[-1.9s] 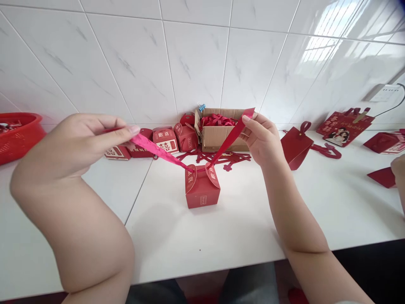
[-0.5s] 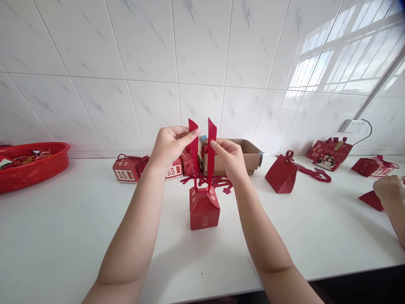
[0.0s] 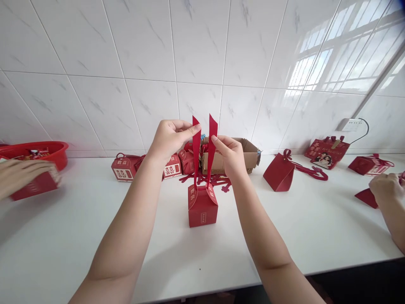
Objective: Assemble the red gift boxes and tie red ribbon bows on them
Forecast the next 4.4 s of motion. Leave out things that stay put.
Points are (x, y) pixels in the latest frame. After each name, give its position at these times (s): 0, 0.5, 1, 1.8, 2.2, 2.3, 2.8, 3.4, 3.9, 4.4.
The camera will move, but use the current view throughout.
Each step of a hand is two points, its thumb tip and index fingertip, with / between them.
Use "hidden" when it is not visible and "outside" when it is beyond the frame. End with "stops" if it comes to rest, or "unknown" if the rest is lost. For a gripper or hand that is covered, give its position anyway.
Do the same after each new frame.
red gift box: (202, 206) (207, 208) (210, 213) (208, 211) (207, 213) (208, 212) (209, 211) stops
red satin ribbon: (203, 163) (206, 157) (210, 159) (215, 169) (212, 170) (213, 170) (212, 192) (213, 198) stops
left hand: (204, 126)/(197, 134) (215, 131)/(211, 133) (218, 134)/(211, 133) (203, 178)/(210, 180) (216, 145)/(219, 149) (221, 145)/(221, 147) (171, 185)/(166, 193) (203, 194)/(201, 186) (209, 201)/(211, 193) (209, 202)/(208, 190)
right hand: (212, 136)/(208, 141) (208, 139)/(205, 145) (202, 143)/(209, 154) (212, 153)/(211, 159) (223, 156)/(207, 164) (222, 157)/(208, 164) (266, 192)/(262, 199) (237, 186)/(237, 171) (214, 208)/(214, 191) (212, 210)/(212, 192)

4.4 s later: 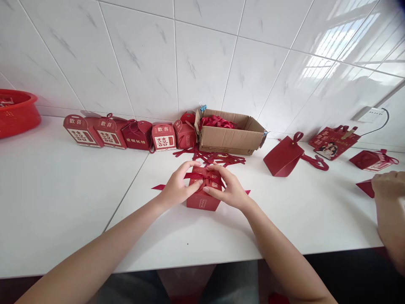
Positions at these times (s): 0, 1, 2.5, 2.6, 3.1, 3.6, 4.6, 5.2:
red satin ribbon: (205, 177) (206, 178) (206, 179) (206, 179) (207, 179) (222, 175) (210, 174) (204, 174)
left hand: (201, 180)/(201, 167) (199, 176)/(186, 184) (194, 177)/(181, 183) (194, 177)/(181, 184) (194, 177)/(182, 183) (219, 181)/(221, 173) (203, 177)/(202, 173) (193, 175)/(196, 169)
right hand: (204, 189)/(206, 170) (216, 186)/(229, 194) (220, 182)/(228, 191) (219, 183)/(228, 189) (230, 181)/(230, 187) (226, 180)/(217, 173) (211, 174)/(211, 178) (207, 172)/(206, 175)

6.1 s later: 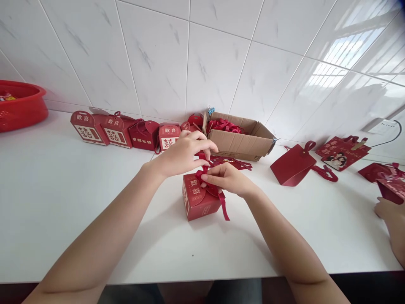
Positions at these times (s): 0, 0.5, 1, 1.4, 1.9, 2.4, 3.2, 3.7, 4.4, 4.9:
red satin ribbon: (204, 177) (209, 176) (214, 176) (215, 177) (214, 182) (212, 187) (211, 179) (215, 179) (210, 178) (209, 178)
left hand: (209, 160)/(215, 155) (210, 173)/(189, 179) (216, 171)/(219, 172) (215, 170)/(219, 170) (213, 175)/(206, 176) (213, 177)/(209, 167) (205, 177)/(217, 169) (209, 174)/(207, 177) (202, 175)/(200, 181) (201, 177)/(199, 180)
right hand: (201, 179)/(203, 188) (204, 176)/(204, 182) (204, 181)/(204, 187) (209, 175)/(206, 186) (205, 178)/(207, 183) (208, 179)/(208, 175) (209, 178)/(207, 185) (216, 173)/(211, 180) (216, 178)/(216, 173) (214, 174)/(206, 160)

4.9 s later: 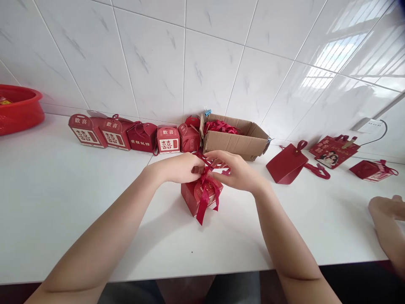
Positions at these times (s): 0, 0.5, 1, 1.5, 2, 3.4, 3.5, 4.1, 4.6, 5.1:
red gift box: (200, 193) (202, 192) (202, 192) (202, 192) (202, 191) (202, 192) (202, 192) (204, 194) (206, 195) (206, 199)
red satin ribbon: (206, 177) (206, 181) (204, 182) (204, 183) (205, 184) (207, 185) (207, 185) (210, 182) (207, 189) (209, 192)
left hand: (199, 176)/(197, 179) (194, 177)/(191, 178) (196, 182)/(195, 178) (195, 180)/(195, 179) (203, 187)/(195, 182) (203, 180)/(189, 179) (202, 180)/(189, 179) (201, 183)/(187, 179) (205, 176)/(190, 179) (207, 189)/(204, 178)
right hand: (211, 173)/(203, 160) (216, 176)/(204, 179) (215, 183)/(206, 178) (216, 184)/(212, 184) (215, 183)/(219, 183) (206, 179)/(224, 179) (205, 181)/(225, 180) (212, 170)/(230, 176) (210, 175)/(227, 189) (210, 174)/(225, 188)

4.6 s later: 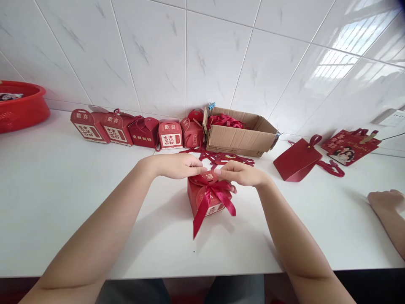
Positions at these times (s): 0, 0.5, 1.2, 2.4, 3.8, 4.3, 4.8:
red gift box: (208, 194) (208, 198) (209, 197) (211, 202) (209, 201) (202, 191) (204, 192)
red satin ribbon: (209, 187) (211, 191) (214, 189) (214, 194) (206, 188) (204, 176) (203, 177)
left hand: (207, 174)/(191, 177) (209, 188)/(206, 176) (221, 187)/(211, 187) (214, 195)/(208, 193) (201, 180)/(199, 179) (198, 174)/(191, 173) (199, 179)/(193, 171)
right hand: (212, 173)/(230, 188) (212, 172)/(228, 187) (220, 181)/(225, 185) (217, 185)/(231, 187) (218, 193)/(212, 188) (212, 185)/(211, 181) (214, 182)/(205, 182)

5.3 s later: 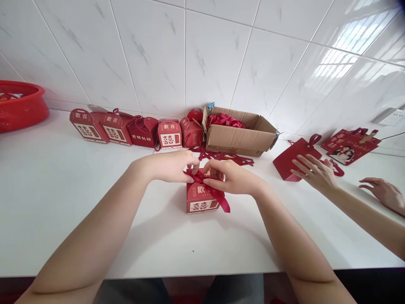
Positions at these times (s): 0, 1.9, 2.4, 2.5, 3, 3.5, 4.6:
red gift box: (204, 192) (205, 193) (205, 192) (205, 192) (205, 191) (205, 191) (202, 200)
red satin ribbon: (201, 178) (200, 178) (202, 180) (202, 180) (206, 182) (206, 182) (204, 186)
right hand: (207, 182)/(206, 179) (202, 171)/(215, 180) (207, 180)/(212, 183) (206, 180)/(212, 182) (213, 181)/(216, 179) (223, 185)/(223, 187) (202, 179)/(217, 184)

